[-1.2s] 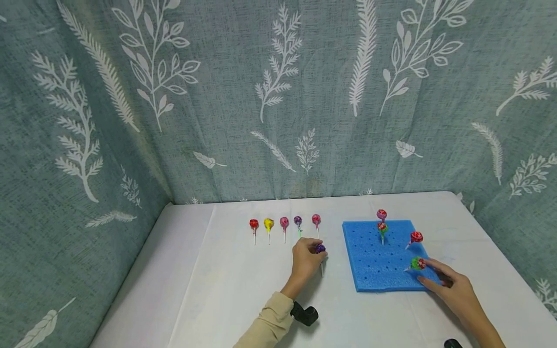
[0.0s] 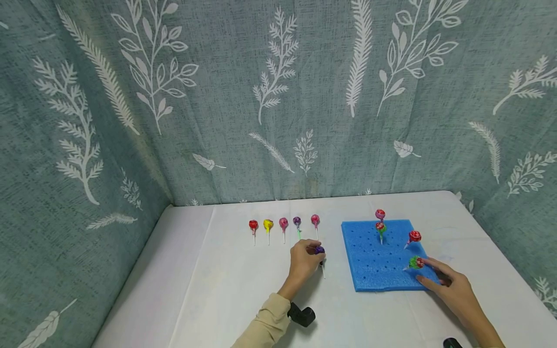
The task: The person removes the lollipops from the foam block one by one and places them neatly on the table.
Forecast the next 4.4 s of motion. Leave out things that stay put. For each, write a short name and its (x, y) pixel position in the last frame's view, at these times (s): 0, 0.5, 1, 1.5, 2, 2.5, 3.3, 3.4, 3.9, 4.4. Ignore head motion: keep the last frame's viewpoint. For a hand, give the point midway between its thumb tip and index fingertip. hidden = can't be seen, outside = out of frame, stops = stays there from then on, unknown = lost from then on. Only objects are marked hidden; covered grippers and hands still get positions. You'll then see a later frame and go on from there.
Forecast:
left hand: (315, 248) (314, 248) (314, 248) (314, 242) (322, 239) (336, 237) (352, 233) (354, 233) (366, 230) (375, 227)

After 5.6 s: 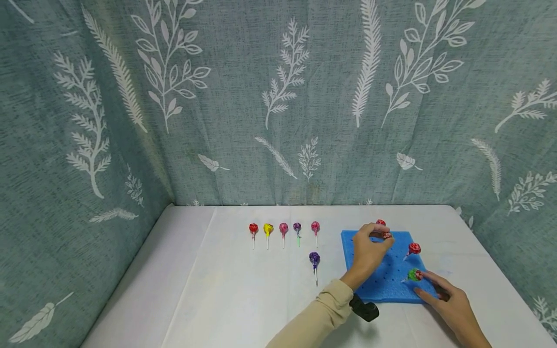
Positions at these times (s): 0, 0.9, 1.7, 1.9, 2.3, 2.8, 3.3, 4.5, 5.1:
green and red lollipop: (386, 236) (377, 238) (349, 246) (342, 244) (331, 242) (316, 242) (306, 247) (294, 255) (299, 257)
left hand: (384, 233) (374, 236) (347, 242) (338, 241) (326, 240) (312, 240) (303, 242) (291, 248) (296, 253)

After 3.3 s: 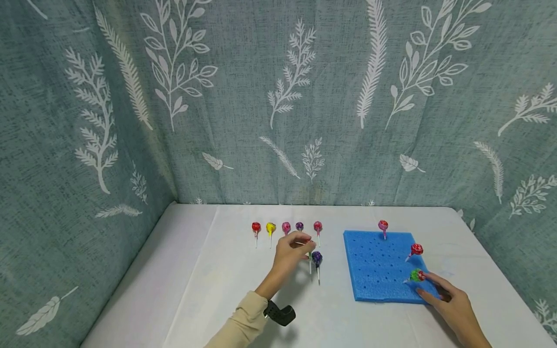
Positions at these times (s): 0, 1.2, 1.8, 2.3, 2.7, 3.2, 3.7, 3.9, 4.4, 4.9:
green and red lollipop: (310, 246) (297, 254) (303, 256) stops
left hand: (306, 241) (294, 247) (299, 252) (298, 252) (298, 250) (303, 243) (328, 243) (337, 242) (363, 247) (378, 250)

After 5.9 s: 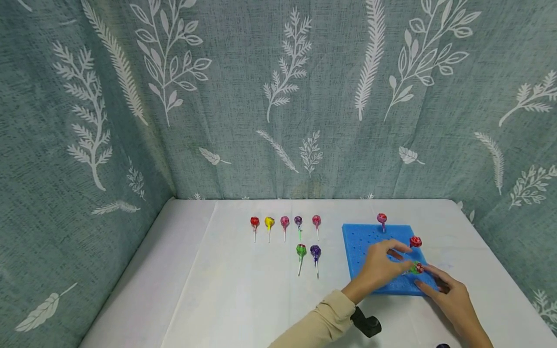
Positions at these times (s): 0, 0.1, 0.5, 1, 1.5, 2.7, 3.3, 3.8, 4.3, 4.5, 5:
green and red lollipop: (415, 269) (415, 269) (416, 268) (414, 267) (410, 263) (396, 252) (378, 250) (369, 246) (362, 244) (359, 244) (348, 242)
left hand: (405, 257) (409, 259) (416, 267) (414, 267) (409, 264) (397, 250) (379, 248) (368, 245) (360, 243) (359, 242) (346, 240)

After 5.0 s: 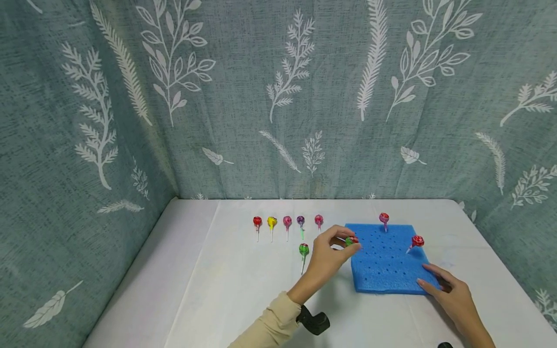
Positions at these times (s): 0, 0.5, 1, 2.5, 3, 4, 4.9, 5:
green and red lollipop: (351, 242) (333, 238) (325, 240) (289, 241) (286, 245) stops
left hand: (349, 239) (332, 235) (324, 238) (286, 237) (284, 242) (284, 244) (282, 239) (284, 237)

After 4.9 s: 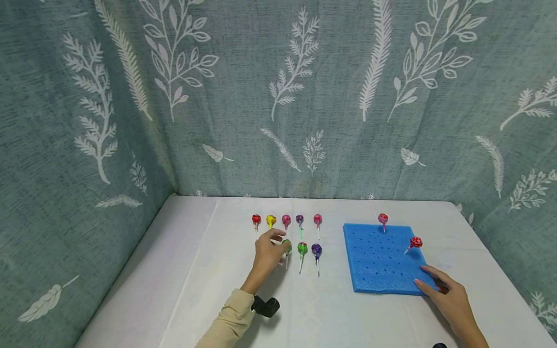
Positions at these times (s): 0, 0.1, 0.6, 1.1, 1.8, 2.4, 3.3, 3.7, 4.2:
left hand: (281, 237) (283, 236) (302, 236) (320, 236) (340, 236) (355, 236) (377, 237) (388, 236) (403, 239)

